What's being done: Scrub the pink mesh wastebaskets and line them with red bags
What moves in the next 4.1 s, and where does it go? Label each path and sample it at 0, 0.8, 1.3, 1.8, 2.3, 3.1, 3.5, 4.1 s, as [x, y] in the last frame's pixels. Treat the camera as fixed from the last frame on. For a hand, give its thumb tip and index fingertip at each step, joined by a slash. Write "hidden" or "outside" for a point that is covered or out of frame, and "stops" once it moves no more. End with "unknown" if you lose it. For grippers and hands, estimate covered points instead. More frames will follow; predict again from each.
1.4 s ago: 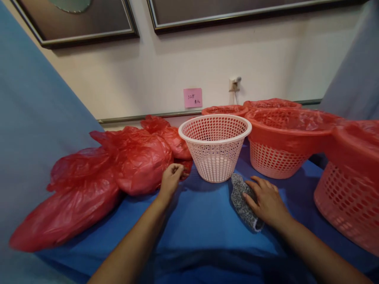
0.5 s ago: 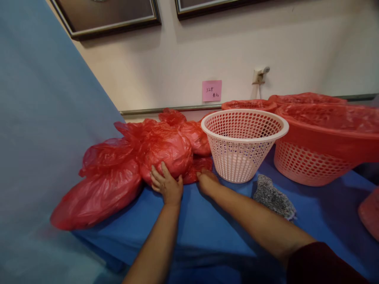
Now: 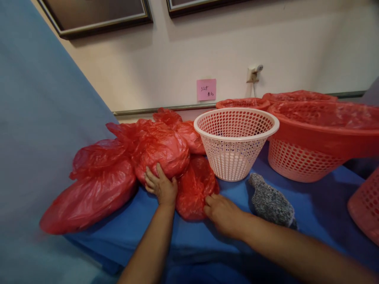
empty red plastic bag: [195, 189] [208, 198] [208, 211] [202, 203] [216, 229] [211, 221] [230, 184] [241, 178]
round filled red bag: [161, 151] [160, 160] stops
left hand: [173, 177]/[157, 165] [211, 222]/[215, 209] [243, 259]/[249, 263] [151, 244]/[131, 227] [197, 244]/[184, 208] [182, 236]/[184, 222] [157, 168]/[160, 160] [198, 173]/[192, 166]
right hand: [213, 215]/[209, 216] [236, 200]/[228, 200] [220, 203]/[212, 179] [226, 217]/[207, 217] [230, 237]/[228, 243] [217, 239]/[211, 201] [258, 172]/[250, 167] [273, 168]/[261, 161]

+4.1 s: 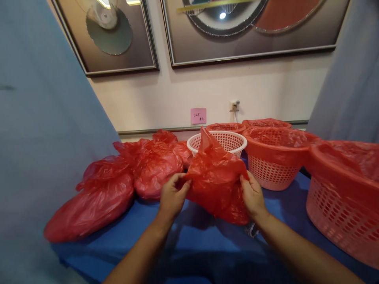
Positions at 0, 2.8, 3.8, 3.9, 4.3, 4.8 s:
empty red plastic bag: [217, 180] [206, 97] [213, 134] [213, 140] [218, 141] [220, 139]
left hand: [190, 179]/[186, 175] [201, 46]/[191, 54] [202, 133]/[209, 130] [203, 137]/[212, 135] [210, 145]/[217, 141] [199, 144]/[201, 146]
right hand: [241, 174]/[235, 171] [224, 124]/[220, 126] unknown

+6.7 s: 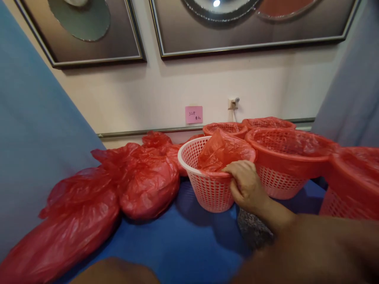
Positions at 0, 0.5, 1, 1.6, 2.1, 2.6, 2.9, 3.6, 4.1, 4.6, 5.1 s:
empty red plastic bag: [222, 155] [224, 146] [221, 150] [210, 154] [210, 154] [211, 157] [209, 156] [211, 161] [212, 160] [210, 159] [208, 163]
pale pink mesh wastebasket: [214, 181] [193, 160] [216, 184] [215, 186] [213, 186] [212, 186] [207, 186] [211, 190] [209, 188] [208, 188] [209, 191]
right hand: [233, 184]/[223, 177] [242, 182]/[236, 182] [240, 179]/[232, 177] [233, 185]/[229, 170] [240, 182]/[234, 183] [239, 186]/[232, 178] [215, 185]/[203, 175] [233, 184]/[223, 169] [216, 187]/[211, 171] [217, 187]/[216, 180] [238, 176]/[237, 179]

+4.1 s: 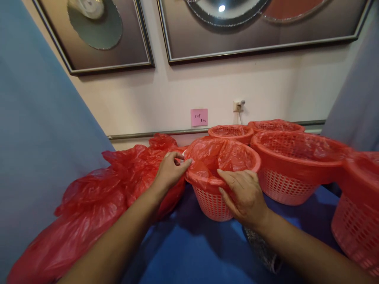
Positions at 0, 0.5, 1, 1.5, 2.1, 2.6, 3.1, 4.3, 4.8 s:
empty red plastic bag: [219, 161] [217, 160] [215, 164] [213, 163] [212, 162] [211, 161] [211, 164] stops
left hand: [188, 160]/[182, 159] [180, 166]/[179, 169] [184, 160]/[181, 166] [178, 171]/[177, 166] [183, 182]/[181, 182] [176, 174]/[179, 173] [180, 182]/[177, 178] [175, 165]/[169, 167] [177, 181]/[178, 176]
right hand: [223, 188]/[219, 172] [225, 188]/[223, 182] [245, 178]/[245, 181] [248, 174]/[247, 178] [228, 186]/[222, 185] [222, 200]/[217, 191] [230, 183]/[227, 181] [215, 191]/[208, 185] [218, 192]/[210, 185]

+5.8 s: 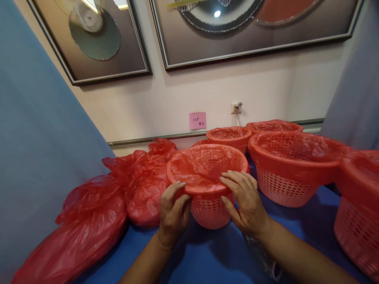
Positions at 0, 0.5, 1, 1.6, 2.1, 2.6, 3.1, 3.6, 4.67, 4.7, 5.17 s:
empty red plastic bag: [207, 168] [208, 168] [214, 167] [214, 166] [212, 163] [218, 158] [220, 161] stops
pale pink mesh wastebasket: [209, 197] [208, 197] [215, 195] [215, 193] [214, 187] [220, 182] [222, 185] stops
left hand: [187, 199]/[191, 198] [175, 196]/[174, 185] [185, 179]/[193, 167] [188, 183]/[190, 167] [202, 183]/[204, 181] [213, 176]/[211, 177] [210, 185]/[212, 169] [206, 204]/[173, 173] [184, 171]/[157, 149] [184, 171]/[158, 150] [187, 172]/[165, 152]
right hand: [225, 196]/[222, 179] [221, 198]/[213, 181] [235, 194]/[224, 175] [243, 198]/[252, 178] [250, 203]/[244, 192] [255, 210]/[248, 204] [257, 211]/[250, 204] [291, 203]/[347, 179] [263, 164]/[274, 135] [263, 164]/[273, 136] [261, 167]/[270, 138]

